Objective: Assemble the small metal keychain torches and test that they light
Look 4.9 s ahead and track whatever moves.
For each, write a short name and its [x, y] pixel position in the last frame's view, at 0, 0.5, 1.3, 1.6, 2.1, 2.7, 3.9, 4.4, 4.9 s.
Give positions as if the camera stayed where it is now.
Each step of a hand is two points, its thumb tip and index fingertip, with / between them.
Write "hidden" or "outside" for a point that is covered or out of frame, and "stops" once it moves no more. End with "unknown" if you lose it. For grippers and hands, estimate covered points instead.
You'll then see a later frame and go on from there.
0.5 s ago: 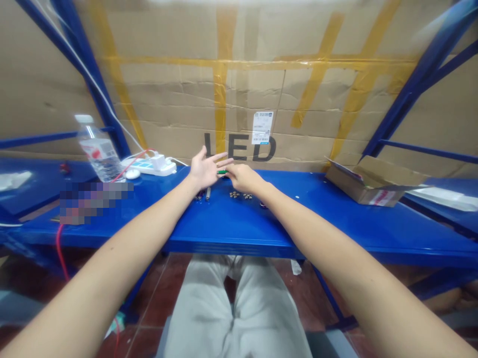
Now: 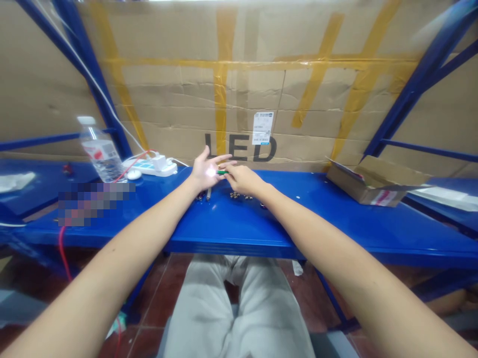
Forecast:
left hand: [208, 145]/[232, 155] [210, 144]/[233, 156] [213, 146]/[233, 156] [212, 146]/[233, 155] [211, 144]/[232, 155] [211, 145]/[232, 155] [211, 145]/[232, 156] [211, 145]/[233, 157] [233, 167]/[232, 169]

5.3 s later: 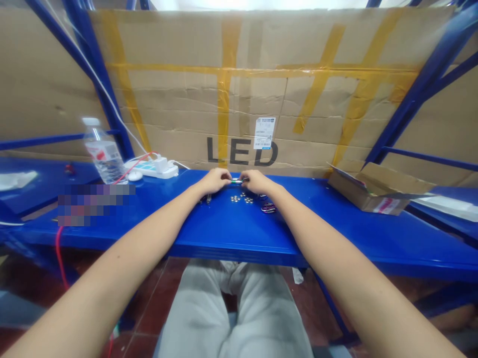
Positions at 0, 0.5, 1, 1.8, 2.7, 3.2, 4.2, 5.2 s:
silver metal keychain torch: [209, 197] [209, 197] [209, 197] [234, 172] [252, 167] [235, 182] [235, 180] [236, 176]
left hand: [231, 182]/[232, 181] [232, 184]/[231, 185] [217, 193]/[217, 186] [239, 182]/[239, 164] [228, 190]/[230, 191] [220, 191]/[222, 192] [220, 191]/[226, 193] [230, 177]/[234, 176]
right hand: [244, 184]/[239, 181] [243, 184]/[240, 181] [261, 172]/[260, 172] [236, 175]/[239, 179] [248, 168]/[251, 174] [236, 189]/[232, 187] [236, 186]/[237, 188] [242, 181]/[234, 179]

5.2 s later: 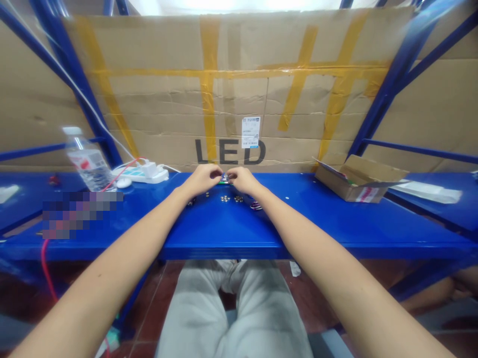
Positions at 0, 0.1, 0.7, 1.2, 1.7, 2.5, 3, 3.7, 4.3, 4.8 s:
left hand: [219, 177]/[223, 177] [220, 174]/[224, 173] [225, 175]/[228, 175] [223, 170]/[226, 171] [221, 185]/[227, 184] [205, 192]/[207, 193] [208, 191]/[211, 192] [211, 191]/[215, 191] [225, 180]/[230, 178] [211, 191]/[213, 191]

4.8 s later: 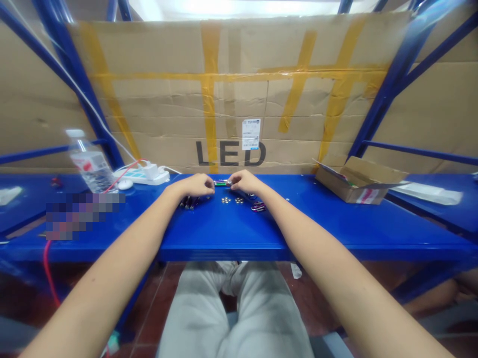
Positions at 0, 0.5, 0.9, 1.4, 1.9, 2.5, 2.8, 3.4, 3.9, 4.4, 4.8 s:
left hand: [212, 192]/[214, 193] [207, 198]/[209, 197] [213, 195]/[216, 193] [212, 196]/[216, 198] [213, 198]/[217, 199] [214, 197]/[218, 197] [222, 184]/[225, 184] [227, 182]/[230, 179] [221, 172]/[224, 170] [223, 174]/[226, 172] [225, 174]/[226, 172]
right hand: [233, 188]/[228, 186] [232, 190]/[227, 188] [232, 190]/[227, 188] [232, 191]/[227, 189] [232, 191]/[228, 188] [232, 191]/[228, 189] [232, 190]/[227, 188] [230, 190]/[225, 183] [258, 186]/[254, 185] [248, 187]/[246, 188] [263, 185]/[257, 186]

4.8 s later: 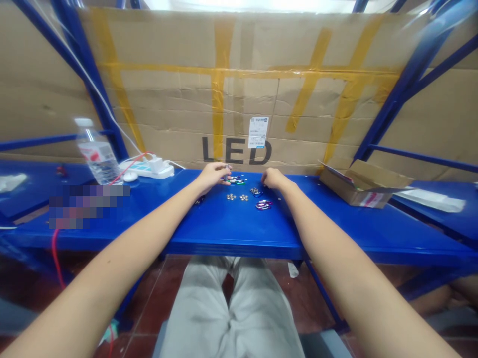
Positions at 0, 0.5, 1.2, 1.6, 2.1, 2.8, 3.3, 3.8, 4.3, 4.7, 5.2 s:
silver metal keychain torch: [229, 173] [229, 173] [235, 176] [237, 175] [239, 178] [240, 175] [239, 176] [241, 175] [233, 172] stops
small torch end cap: hidden [268, 186] [240, 176] [241, 176] [243, 178] [243, 175] [243, 176] [244, 175] [237, 172] stops
left hand: [231, 171]/[232, 169] [233, 171]/[233, 171] [239, 180]/[240, 180] [236, 175]/[235, 183] [238, 178]/[240, 182] [240, 175]/[239, 178] [237, 178]/[236, 181] [240, 177]/[240, 179] [235, 173]/[236, 172] stops
right hand: [267, 184]/[261, 184] [269, 186]/[270, 186] [242, 175]/[240, 177] [243, 178]/[240, 182] [240, 179]/[244, 180] [243, 175]/[245, 179] [243, 178]/[251, 180] [244, 178]/[250, 179] [258, 173]/[260, 178] [260, 198]/[260, 195] [262, 205]/[263, 200]

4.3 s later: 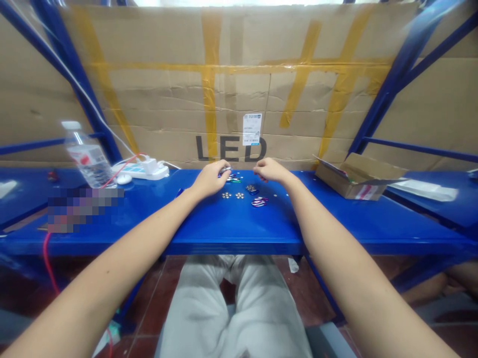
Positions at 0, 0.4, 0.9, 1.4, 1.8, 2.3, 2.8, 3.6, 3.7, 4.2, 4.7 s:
silver metal keychain torch: [227, 170] [228, 172] [228, 173] [228, 174] [228, 174] [221, 175] [218, 179] [217, 175] [222, 173] [226, 173] [220, 179]
small metal keychain clip: hidden hidden [257, 195] [258, 192] [250, 195] [235, 175] [223, 180] [227, 177] [230, 176] hidden hidden
left hand: [229, 171]/[231, 170] [230, 172]/[232, 171] [229, 174]/[232, 174] [230, 174]/[232, 174] [230, 171]/[231, 174] [225, 175]/[223, 177] [221, 182]/[221, 181] [220, 176]/[221, 174] [221, 173]/[220, 171] [206, 146]/[222, 157] [206, 146]/[223, 158]
right hand: [253, 171]/[255, 175] [256, 195]/[256, 192] [258, 202]/[259, 197] [257, 197]/[258, 194] [254, 200]/[252, 200] [239, 179]/[233, 176] [229, 182]/[224, 188] [232, 179]/[227, 179] [230, 178]/[228, 175] [231, 176]/[227, 171] [226, 180]/[222, 178]

